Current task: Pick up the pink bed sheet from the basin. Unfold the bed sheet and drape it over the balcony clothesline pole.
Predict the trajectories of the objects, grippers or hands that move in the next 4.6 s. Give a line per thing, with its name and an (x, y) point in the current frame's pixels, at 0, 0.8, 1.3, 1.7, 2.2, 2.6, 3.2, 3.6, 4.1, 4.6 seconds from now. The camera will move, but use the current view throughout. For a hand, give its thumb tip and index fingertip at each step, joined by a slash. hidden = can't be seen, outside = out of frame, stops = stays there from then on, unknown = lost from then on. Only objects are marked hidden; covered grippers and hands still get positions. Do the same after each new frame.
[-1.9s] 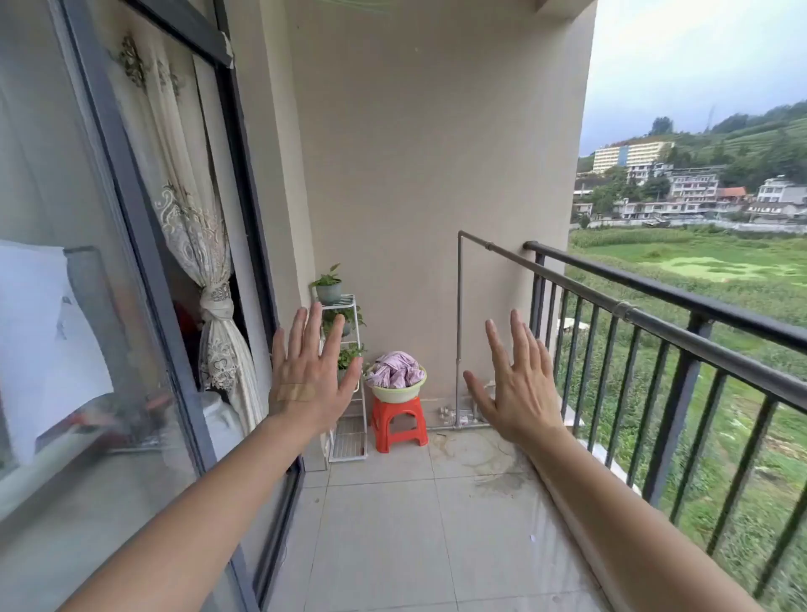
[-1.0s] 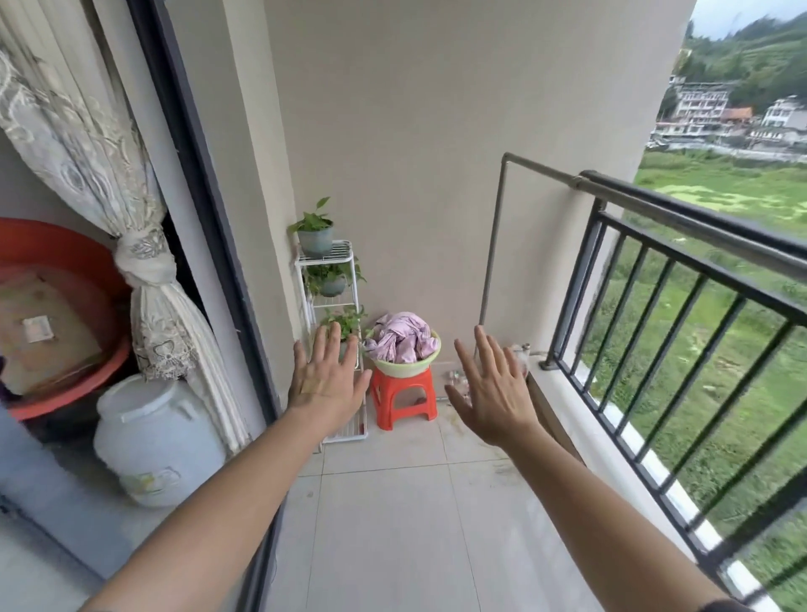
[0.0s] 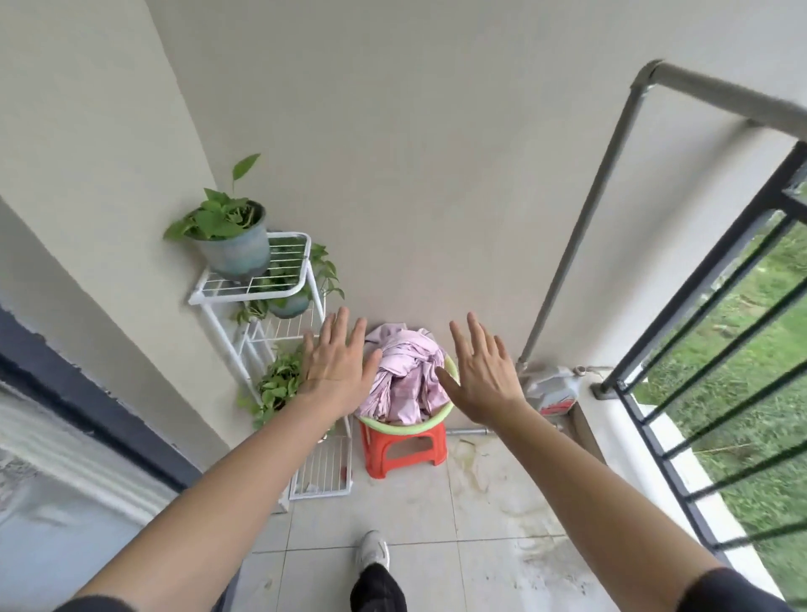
pink patterned bed sheet: (403, 372) (403, 372) (402, 367) (424, 373) (401, 374) (402, 311) (437, 212) (444, 158) (419, 191) (419, 228)
left hand: (376, 347)/(359, 317) (384, 384)/(375, 372) (389, 405)/(385, 388) (394, 416)/(392, 401) (374, 409)/(368, 402) (394, 318)/(365, 301) (387, 99)/(389, 109) (439, 50)/(454, 12) (364, 87)/(373, 51) (410, 111)/(415, 103)
right hand: (437, 363)/(457, 321) (403, 368)/(411, 347) (410, 369)/(415, 347) (435, 403)/(450, 377) (425, 359)/(424, 352) (435, 276)/(430, 277) (460, 147)/(462, 136) (457, 144)/(475, 118) (457, 143)/(520, 92) (491, 125)/(500, 132)

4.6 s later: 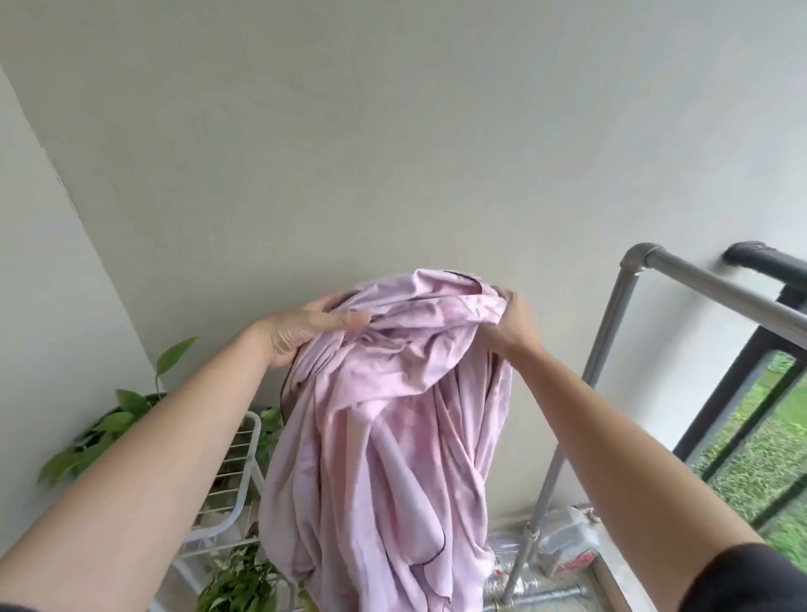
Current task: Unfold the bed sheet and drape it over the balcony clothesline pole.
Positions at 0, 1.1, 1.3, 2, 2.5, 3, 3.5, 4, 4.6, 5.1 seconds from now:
pink patterned bed sheet: (391, 429) (382, 390) (400, 389) (459, 332) (495, 289) (612, 318) outside hidden hidden hidden
left hand: (368, 330)/(376, 298) (342, 266)/(343, 252) (363, 325)/(370, 286) (413, 201)/(407, 206) (477, 190)/(469, 189) (653, 181)/(625, 175) outside unknown
right hand: (467, 315)/(477, 317) (426, 346)/(427, 325) (480, 239)/(485, 222) (559, 209)/(572, 199) (623, 133)/(622, 125) outside outside unknown

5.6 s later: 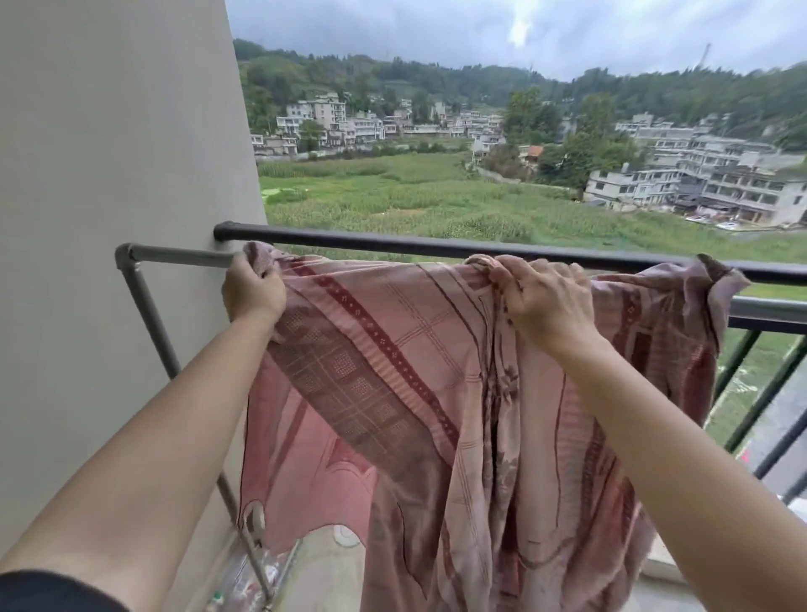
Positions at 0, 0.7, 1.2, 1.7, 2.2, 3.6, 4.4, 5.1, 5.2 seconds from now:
pink patterned bed sheet: (473, 410) (442, 422) (376, 398) (351, 361) (302, 352) (403, 414) (442, 413) (449, 422) (450, 423)
left hand: (277, 261)/(263, 256) (308, 384)/(307, 377) (170, 207)/(188, 216) (167, 267)/(178, 276) (122, 212)/(130, 237) (372, 263)/(367, 279) (378, 258)/(368, 275) (322, 259)/(315, 269) (320, 255)/(313, 266)
right hand: (506, 268)/(507, 266) (388, 271)/(398, 266) (328, 226)/(332, 229) (237, 241)/(253, 253) (191, 220)/(193, 226) (656, 276)/(665, 289) (600, 287)/(593, 270) (585, 304)/(605, 276) (602, 311)/(624, 278)

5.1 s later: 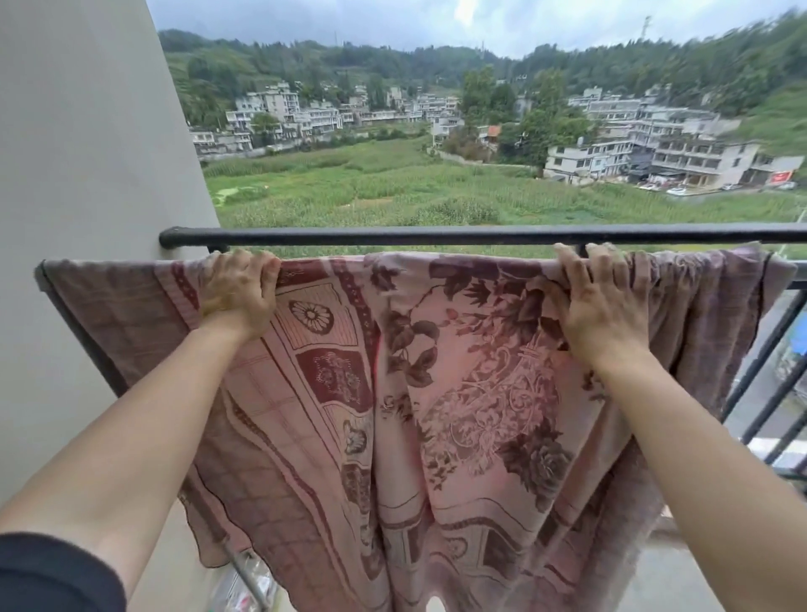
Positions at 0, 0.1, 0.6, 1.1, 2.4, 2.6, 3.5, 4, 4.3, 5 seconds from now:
pink patterned bed sheet: (422, 416) (423, 418) (444, 429) (533, 428) outside outside outside outside outside outside
left hand: (271, 260)/(266, 271) (267, 256)/(263, 268) (366, 269)/(355, 256) (601, 282)/(575, 258) outside outside outside outside outside outside
right hand: (547, 282)/(565, 251) (565, 286)/(583, 252) (732, 312)/(727, 245) (806, 286)/outside outside outside outside outside outside outside

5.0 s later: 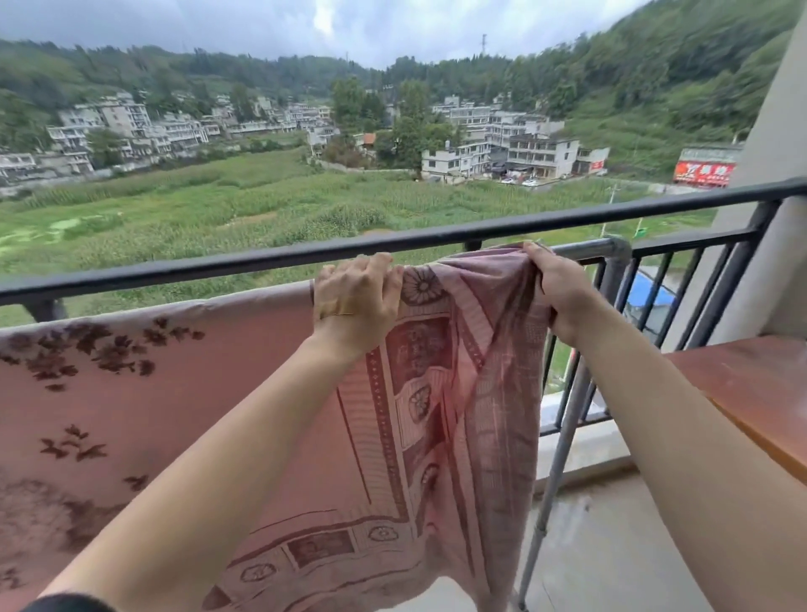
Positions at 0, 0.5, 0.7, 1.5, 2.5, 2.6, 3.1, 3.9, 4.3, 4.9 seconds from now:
pink patterned bed sheet: (296, 454) (412, 385) (438, 372) (538, 385) (490, 419) (472, 421) (256, 490) outside outside outside
left hand: (396, 265)/(386, 274) (550, 235)/(529, 256) (574, 234)/(548, 257) (581, 233)/(568, 239) (448, 306)/(430, 266) (443, 300)/(413, 270) (123, 394)/(74, 340) outside outside outside
right hand: (524, 246)/(505, 259) (619, 216)/(612, 243) (626, 223)/(623, 239) (643, 236)/(633, 223) (585, 254)/(567, 245) (582, 257)/(565, 243) (329, 314)/(339, 269) outside outside outside

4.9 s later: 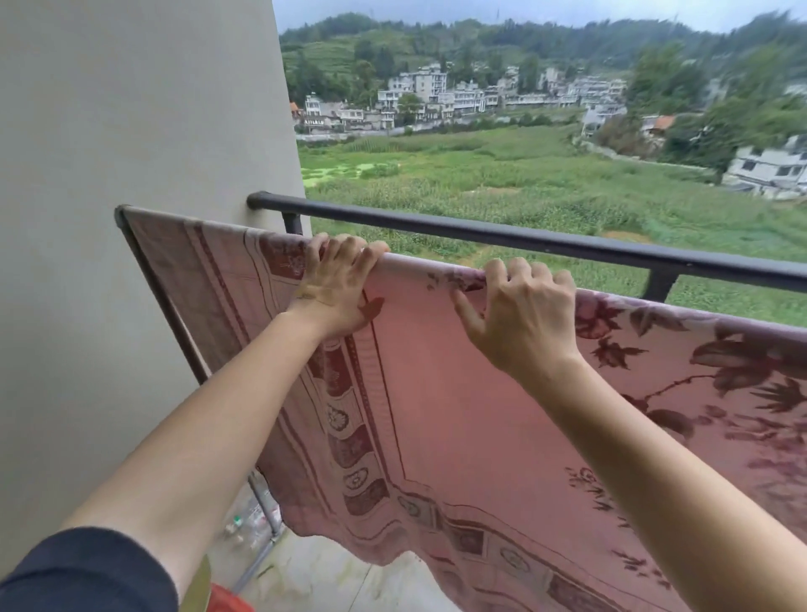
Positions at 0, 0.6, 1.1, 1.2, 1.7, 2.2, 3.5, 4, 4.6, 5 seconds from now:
pink patterned bed sheet: (492, 423) (402, 382) (332, 361) (319, 353) (266, 340) (268, 346) (292, 369) (444, 421) (766, 540) outside
left hand: (378, 298)/(381, 249) (262, 238)/(265, 230) (151, 224)/(128, 211) (152, 231)/(127, 212) (60, 191)/(69, 208) (102, 198)/(92, 213) (235, 213)/(253, 212) (396, 269)/(411, 246) outside outside
right hand: (462, 292)/(505, 294) (331, 245)/(367, 263) (222, 226)/(264, 238) (203, 219)/(240, 233) (149, 204)/(186, 227) (147, 215)/(191, 219) (292, 241)/(326, 233) (537, 334)/(577, 276) outside unknown

